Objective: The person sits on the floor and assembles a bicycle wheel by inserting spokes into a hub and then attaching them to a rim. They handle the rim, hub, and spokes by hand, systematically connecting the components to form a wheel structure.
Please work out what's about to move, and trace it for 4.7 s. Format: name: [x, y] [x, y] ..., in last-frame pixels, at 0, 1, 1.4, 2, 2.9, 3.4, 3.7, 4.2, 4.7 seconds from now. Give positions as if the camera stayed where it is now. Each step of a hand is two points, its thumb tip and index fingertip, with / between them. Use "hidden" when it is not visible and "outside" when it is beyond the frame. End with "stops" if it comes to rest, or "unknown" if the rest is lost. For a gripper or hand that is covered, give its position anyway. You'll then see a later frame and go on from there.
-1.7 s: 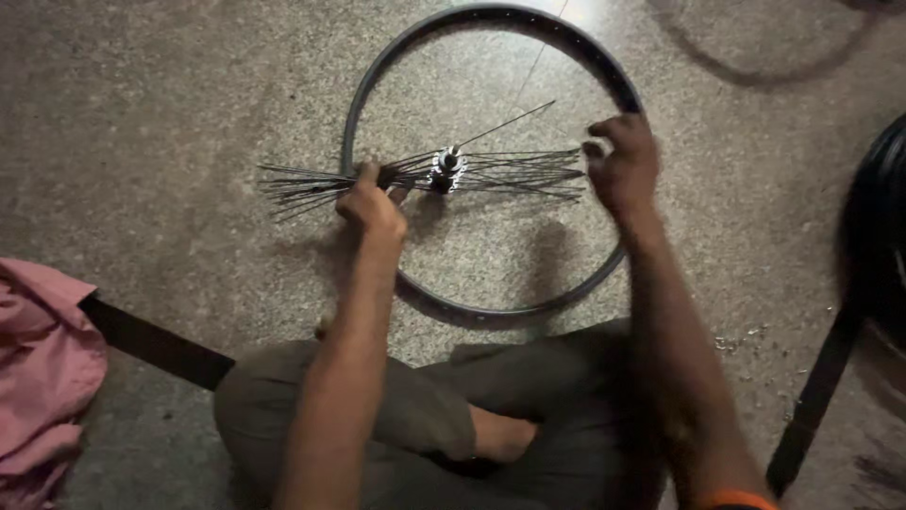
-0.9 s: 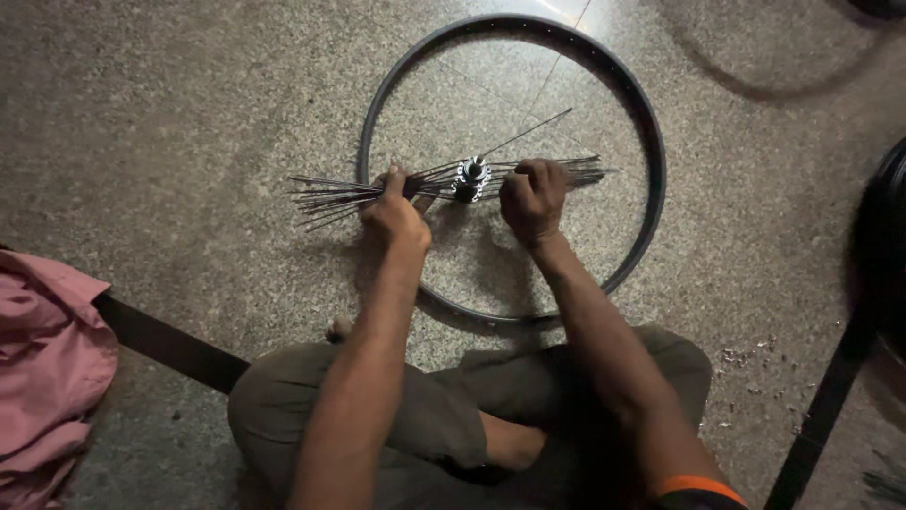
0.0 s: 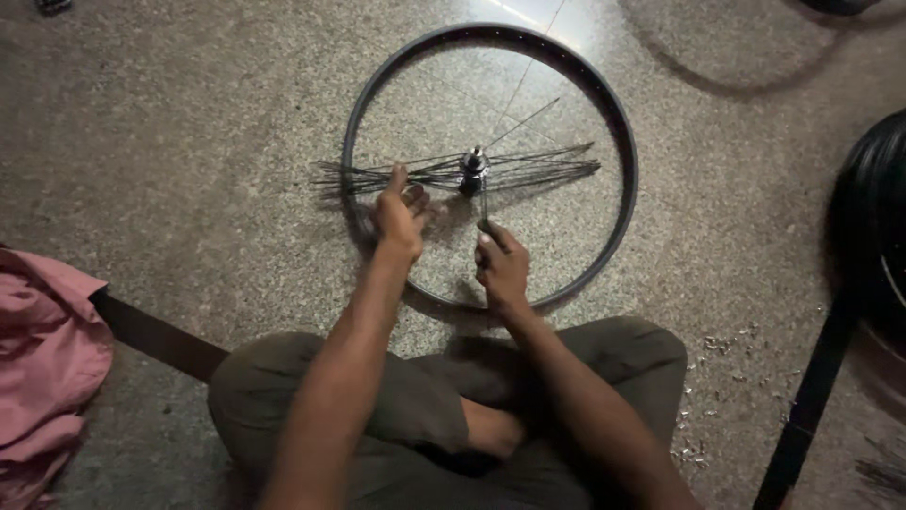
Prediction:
wheel hub with spokes: [473, 173] [473, 172] [476, 172] [472, 175] [472, 188] [482, 199] [484, 210] [477, 214] [451, 200]
left hand: [396, 171]/[408, 172] [442, 188]/[437, 189] [465, 207]/[470, 215] [473, 209]/[472, 211] [469, 212]/[472, 225] [493, 240]/[496, 255] [501, 256]/[494, 266] [489, 263]/[487, 267] [474, 278]/[468, 272]
right hand: [483, 239]/[478, 227] [477, 242]/[472, 229] [483, 238]/[473, 232] [488, 230]/[483, 232] [494, 254]/[484, 255] [500, 261]/[498, 258] [510, 270]/[506, 274] [491, 292]/[498, 295] [478, 277]/[480, 276]

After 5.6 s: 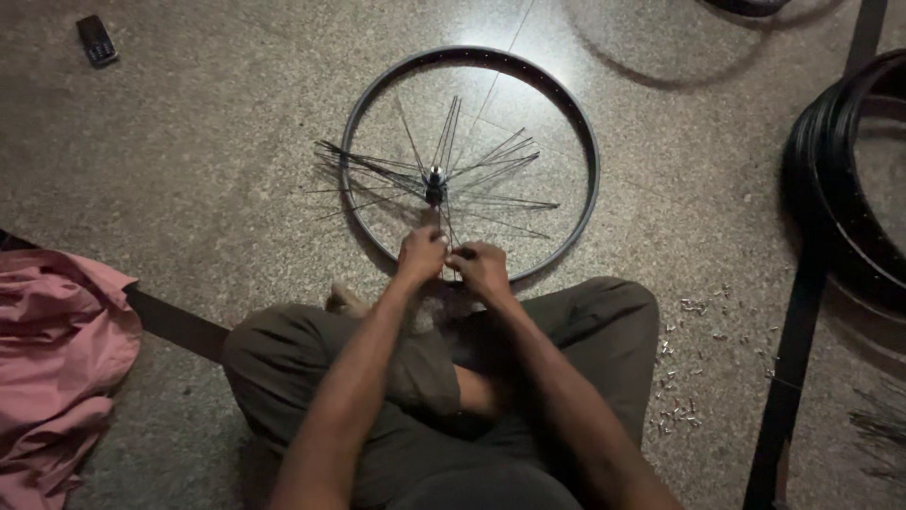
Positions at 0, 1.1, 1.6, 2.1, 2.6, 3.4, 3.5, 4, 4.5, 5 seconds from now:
black bicycle rim: [470, 169] [415, 158] [423, 156] [420, 158] [413, 158] [413, 161] [413, 161] [406, 164] stops
wheel hub with spokes: [436, 187] [431, 142] [430, 141] [429, 140] [427, 141] [430, 146] [431, 146] [412, 151] stops
left hand: [445, 239]/[440, 235] [405, 293]/[401, 285] [444, 290]/[454, 268] [451, 278]/[442, 272] [457, 263]/[445, 271] [458, 278]/[460, 275] [462, 273]/[452, 279] [458, 273]/[446, 284] [451, 271]/[443, 284] [446, 271]/[439, 282]
right hand: [449, 258]/[452, 256] [450, 213]/[452, 212] [450, 212]/[452, 208] [450, 214]/[451, 211] [445, 220]/[447, 216] [451, 219]/[457, 211] [467, 224]/[467, 204] [471, 232]/[465, 230] [469, 230]/[466, 234] [469, 238]/[462, 237]

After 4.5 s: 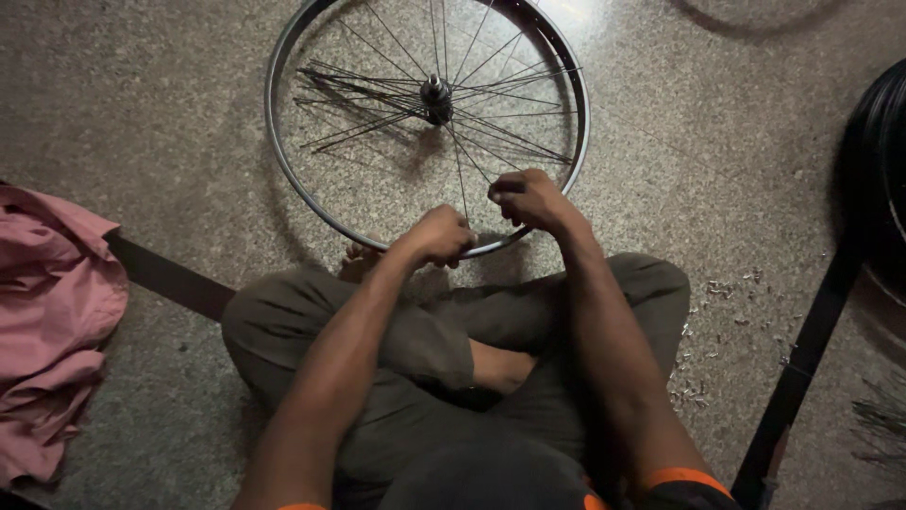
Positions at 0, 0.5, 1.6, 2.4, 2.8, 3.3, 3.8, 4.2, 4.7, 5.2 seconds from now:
black bicycle rim: [428, 113] [428, 110] [436, 97] [439, 111] [438, 128] [432, 125] [428, 126] [415, 121] [408, 110] [413, 106]
wheel hub with spokes: [436, 99] [440, 99] [447, 98] [444, 103] [444, 113] [436, 110] [434, 110] [422, 107] [418, 98] [422, 97]
handful of silver spoke nipples: hidden hidden hidden hidden [727, 303] [759, 323] [762, 329] [657, 227] [468, 260] [468, 261]
left hand: [472, 239]/[462, 252] [467, 238]/[458, 249] [469, 223]/[461, 235] [468, 227]/[457, 236] [471, 229]/[460, 247] [470, 225]/[461, 242] [465, 225]/[456, 242] [443, 245]/[444, 240] [454, 215]/[447, 233] [457, 218]/[447, 231]
right hand: [495, 196]/[491, 199] [496, 204]/[487, 202] [672, 384]/[715, 378] [721, 276]/[724, 286] [711, 273]/[722, 284] [765, 294]/[750, 298] [769, 306]/[762, 297] [680, 223]/[666, 206] [469, 245]/[465, 244] [468, 244]/[466, 245]

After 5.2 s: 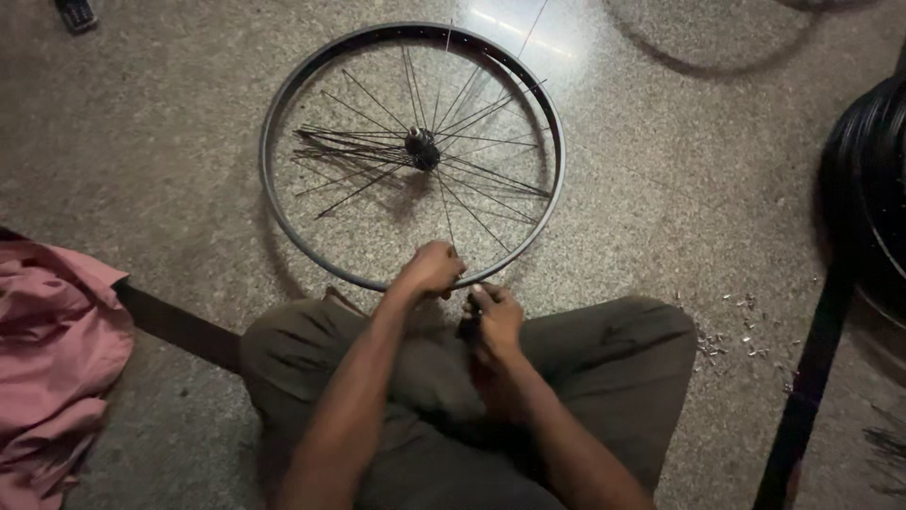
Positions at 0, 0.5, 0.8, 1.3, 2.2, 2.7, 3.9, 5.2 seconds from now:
black bicycle rim: [413, 159] [376, 162] [378, 165] [378, 168] [389, 192] [387, 195] [382, 191] [384, 187]
handful of silver spoke nipples: [476, 306] [475, 296] [476, 295] [476, 296] [483, 306] [475, 306] [526, 296] [491, 302]
left hand: [463, 263]/[453, 276] [465, 253]/[458, 264] [468, 257]/[460, 266] [471, 254]/[463, 266] [481, 265]/[471, 275] [479, 268]/[469, 274] [517, 267]/[502, 233] [471, 280]/[471, 270]
right hand: [474, 289]/[472, 290] [473, 288]/[471, 279] [475, 283]/[475, 277] [474, 283]/[475, 275] [490, 284]/[483, 280] [490, 288]/[481, 285] [539, 283]/[539, 273] [488, 288]/[486, 284]

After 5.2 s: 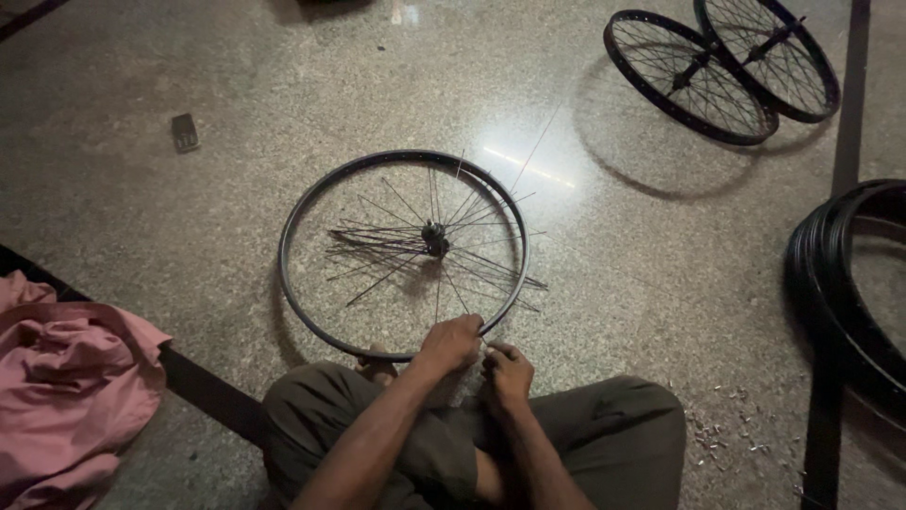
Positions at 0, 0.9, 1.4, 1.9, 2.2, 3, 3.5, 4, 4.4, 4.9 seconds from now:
black bicycle rim: [403, 255] [406, 250] [415, 249] [416, 249] [424, 247] [426, 238] [424, 238] [424, 244] [422, 241] [416, 236]
handful of silver spoke nipples: [493, 363] [489, 362] [492, 358] hidden hidden hidden hidden hidden hidden [532, 338]
left hand: [474, 338]/[474, 330] [483, 354]/[478, 328] [485, 348]/[484, 333] [487, 349]/[477, 339] [471, 350]/[463, 351] [458, 262]/[473, 271] [468, 272]/[468, 270] [468, 277]/[469, 274] [477, 284]/[477, 276] [492, 311]/[485, 306]
right hand: [489, 349]/[488, 346] [500, 341]/[492, 340] [494, 339]/[494, 334] [525, 330]/[517, 335] [483, 245]/[491, 226] [492, 267]/[492, 270] [460, 219]/[458, 224] [510, 211]/[511, 217] [507, 355]/[506, 358] [541, 324]/[539, 317]

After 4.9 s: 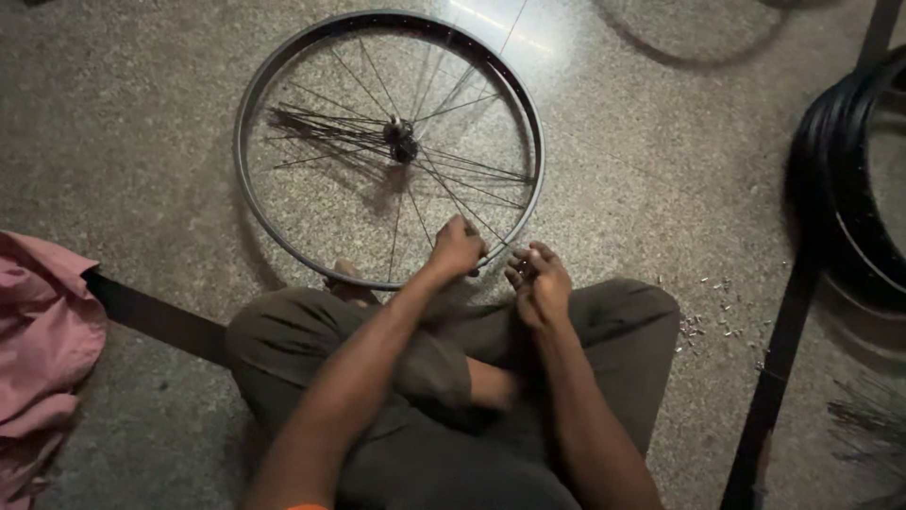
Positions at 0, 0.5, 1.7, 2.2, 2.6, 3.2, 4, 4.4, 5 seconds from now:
handful of silver spoke nipples: [525, 268] [514, 262] [487, 285] [483, 285] [479, 289] [473, 292] [516, 271] [512, 264] [506, 262]
left hand: [482, 239]/[472, 233] [474, 244]/[470, 242] [480, 244]/[465, 235] [480, 246]/[467, 241] [479, 247]/[465, 241] [475, 251]/[461, 245] [431, 227]/[416, 211] [475, 237]/[468, 241] [468, 249]/[466, 255]
right hand: [535, 253]/[533, 244] [519, 242]/[518, 240] [486, 269]/[485, 267] [487, 266]/[488, 257] [488, 265]/[482, 260] [483, 265]/[477, 266] [532, 258]/[529, 247] [519, 248]/[517, 244] [509, 241]/[509, 241]

